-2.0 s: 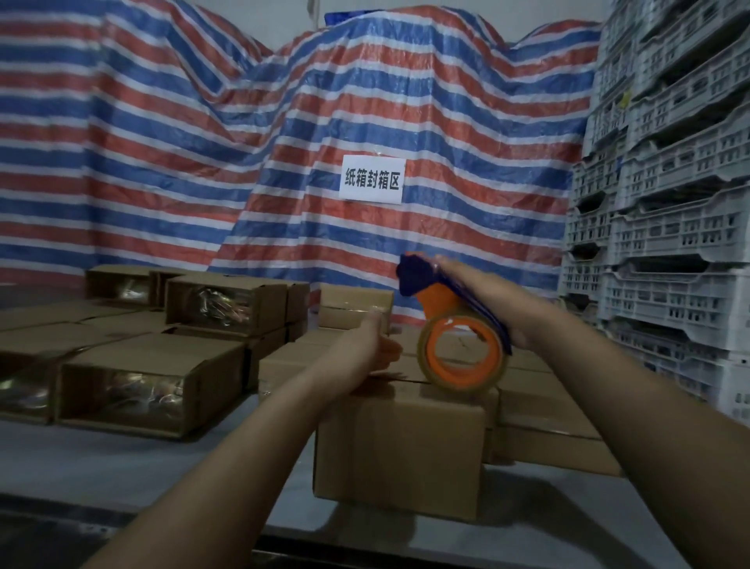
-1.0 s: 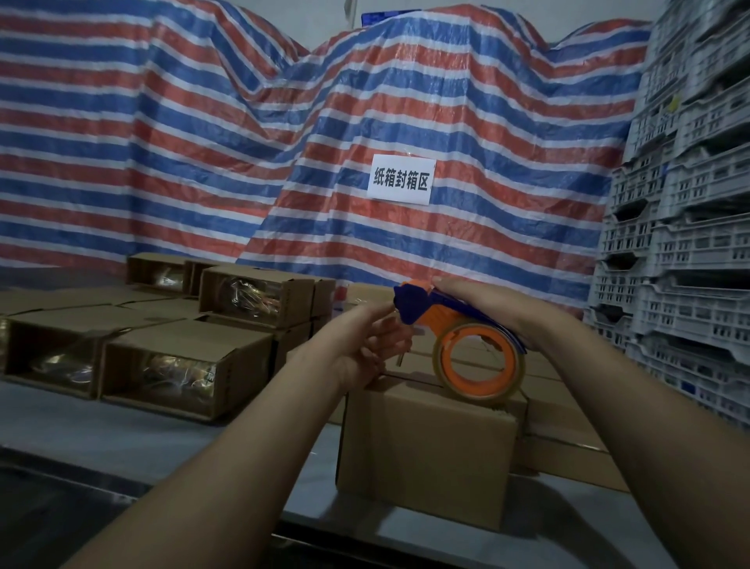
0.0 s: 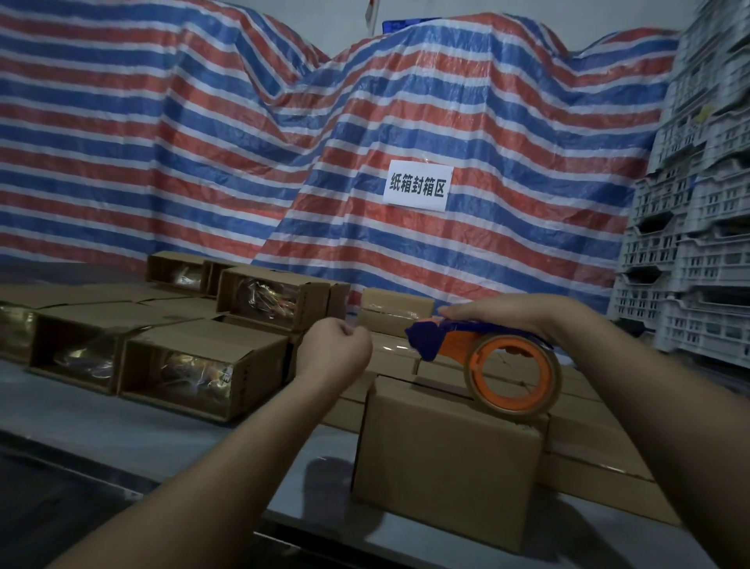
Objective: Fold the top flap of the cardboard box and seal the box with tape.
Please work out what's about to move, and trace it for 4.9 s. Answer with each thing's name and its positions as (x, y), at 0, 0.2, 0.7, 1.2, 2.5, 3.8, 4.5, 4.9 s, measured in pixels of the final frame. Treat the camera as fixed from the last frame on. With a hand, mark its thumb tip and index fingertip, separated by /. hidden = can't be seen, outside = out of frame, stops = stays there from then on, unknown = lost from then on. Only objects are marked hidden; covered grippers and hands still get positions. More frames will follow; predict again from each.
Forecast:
orange and blue tape dispenser: (490, 361) (478, 363) (472, 367) (470, 368) (590, 406) (638, 466) (650, 482) (619, 516)
left hand: (358, 332)/(363, 345) (351, 361)/(353, 371) (357, 392)/(357, 398) (358, 395)/(354, 411) (390, 369)/(364, 373) (553, 466)/(534, 397) (548, 461)/(538, 399) (547, 467)/(554, 401)
right hand: (437, 310)/(452, 337) (420, 322)/(444, 343) (417, 327)/(435, 345) (417, 324)/(437, 343) (518, 357)/(536, 380) (557, 392)/(563, 411) (581, 422)/(627, 423) (584, 473)/(629, 507)

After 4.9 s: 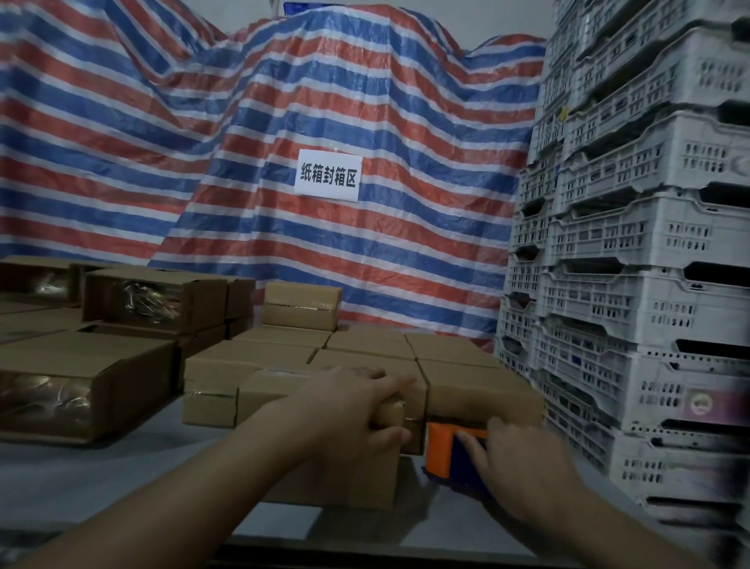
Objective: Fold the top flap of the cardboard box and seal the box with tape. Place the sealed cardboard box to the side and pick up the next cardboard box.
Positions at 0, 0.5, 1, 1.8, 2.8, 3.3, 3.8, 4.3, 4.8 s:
orange and blue tape dispenser: (475, 460) (475, 462) (492, 454) stops
small brown cardboard box: (320, 441) (321, 443) (318, 442) (365, 272) (377, 307) (375, 312) stops
left hand: (410, 429)/(421, 370) (411, 432)/(409, 395) (376, 378)/(361, 312) (323, 220)/(314, 231) (368, 280)/(350, 286) (361, 282)/(351, 289) (304, 223)/(290, 254) (114, 230)/(107, 242) (99, 275)/(95, 263)
right hand: (450, 429)/(486, 451) (450, 426)/(488, 448) (392, 373)/(376, 383) (402, 246)/(412, 243) (393, 289)/(399, 309) (399, 299)/(399, 309) (314, 225)/(317, 238) (153, 273)/(169, 265) (175, 280)/(176, 285)

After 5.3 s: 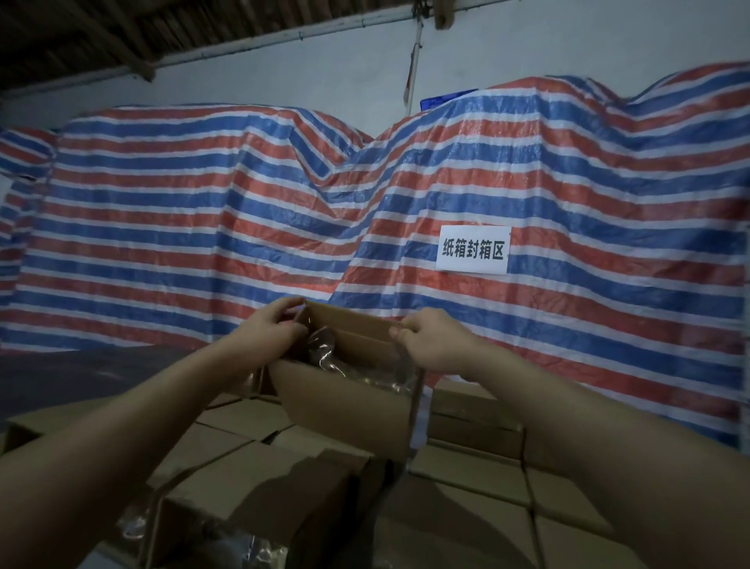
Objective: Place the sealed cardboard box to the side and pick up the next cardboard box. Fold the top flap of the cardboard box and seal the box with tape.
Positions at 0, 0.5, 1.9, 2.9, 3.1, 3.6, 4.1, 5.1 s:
small brown cardboard box: (348, 378) (468, 503) outside outside outside outside outside outside
left hand: (305, 326)/(316, 298) (425, 404)/(439, 399) outside outside outside outside/(481, 514) outside/(523, 560) outside
right hand: (390, 326)/(393, 349) (562, 415)/(577, 457) outside outside outside outside/(714, 568) outside outside

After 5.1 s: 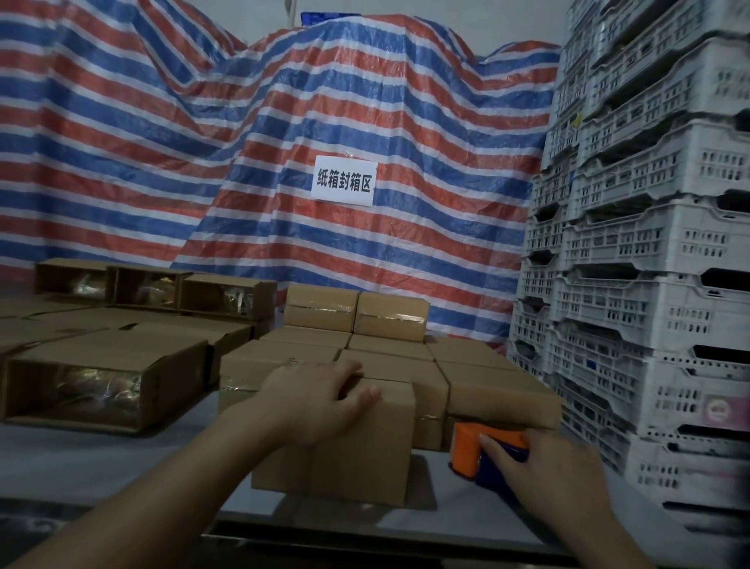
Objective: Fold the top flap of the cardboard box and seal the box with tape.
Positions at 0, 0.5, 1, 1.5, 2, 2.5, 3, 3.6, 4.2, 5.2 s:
orange and blue tape dispenser: (504, 461) (500, 388) (366, 326) (362, 328) (360, 329) (403, 341) (387, 346) (382, 349) (382, 350) (458, 367)
left hand: (379, 384)/(365, 359) (363, 346)/(364, 349) (278, 296)/(324, 331) (302, 306)/(313, 327) (295, 338)/(302, 334) (285, 340)/(290, 337) (261, 343)/(256, 348) (269, 385)/(279, 395) (300, 353)/(292, 382) (302, 339)/(288, 350)
right hand: (478, 434)/(525, 467) (517, 335)/(524, 405) (348, 276)/(349, 305) (342, 276)/(347, 310) (339, 279)/(345, 307) (361, 300)/(376, 323) (340, 314)/(361, 329) (333, 321)/(352, 332) (335, 322)/(351, 335) (401, 328)/(430, 345)

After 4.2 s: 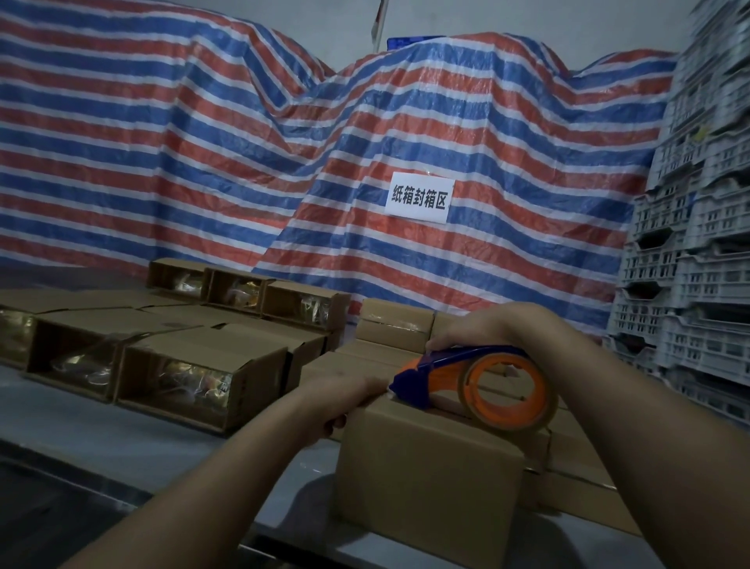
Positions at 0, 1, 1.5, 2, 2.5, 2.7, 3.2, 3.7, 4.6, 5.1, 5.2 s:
orange and blue tape dispenser: (482, 385) (578, 418) (601, 424) (643, 475) (666, 487) (648, 519) (646, 549) (695, 564) (695, 564) hidden hidden
small brown cardboard box: (429, 479) (431, 480) (430, 487) (429, 482) (424, 481) (418, 477) (419, 478) (417, 477) (445, 433) (590, 300) (590, 309)
left hand: (385, 375)/(374, 405) (389, 360)/(374, 370) (492, 445)/(447, 430) (519, 461)/(491, 376) (552, 476)/(536, 430) (549, 478)/(536, 421) (553, 481)/(542, 431) (518, 497)/(519, 374) (411, 371)/(413, 380) (604, 313)/(557, 240) (594, 325)/(552, 249)
right hand: (423, 345)/(439, 361) (498, 360)/(532, 385) (522, 369)/(561, 399) (550, 400)/(582, 424) (569, 414)/(607, 440) (573, 444)/(603, 438) (612, 505)/(670, 554) (517, 421)/(493, 398) (525, 448)/(525, 393) (641, 279)/(634, 292) (633, 288)/(624, 301)

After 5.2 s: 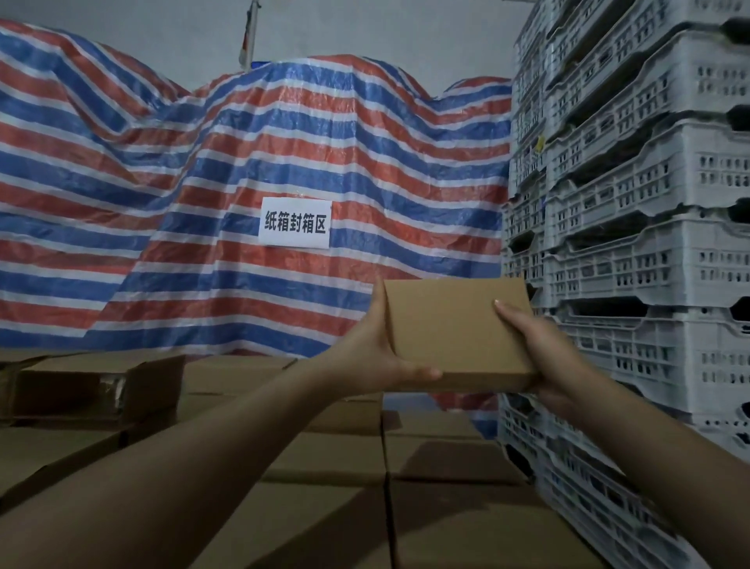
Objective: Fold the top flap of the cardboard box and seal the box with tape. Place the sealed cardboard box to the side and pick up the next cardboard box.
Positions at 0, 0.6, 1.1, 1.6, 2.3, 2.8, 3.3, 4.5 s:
small brown cardboard box: (457, 333) (443, 386) (431, 404) (435, 396) stops
small brown cardboard box: (100, 387) (100, 387) (100, 387) (100, 387) (100, 387) (100, 387) (98, 390) (123, 318)
left hand: (443, 368)/(389, 268) (431, 389)/(412, 342) (418, 382)/(405, 373) (409, 363)/(398, 348) (119, 298)/(108, 305) outside (4, 366)/(13, 360) outside/(3, 219)
right hand: (489, 304)/(487, 320) (467, 349)/(467, 372) (464, 370)/(464, 389) (484, 351)/(482, 370) (218, 315)/(224, 339) (95, 354)/(107, 361) (109, 380)/(115, 368) (152, 239)/(158, 262)

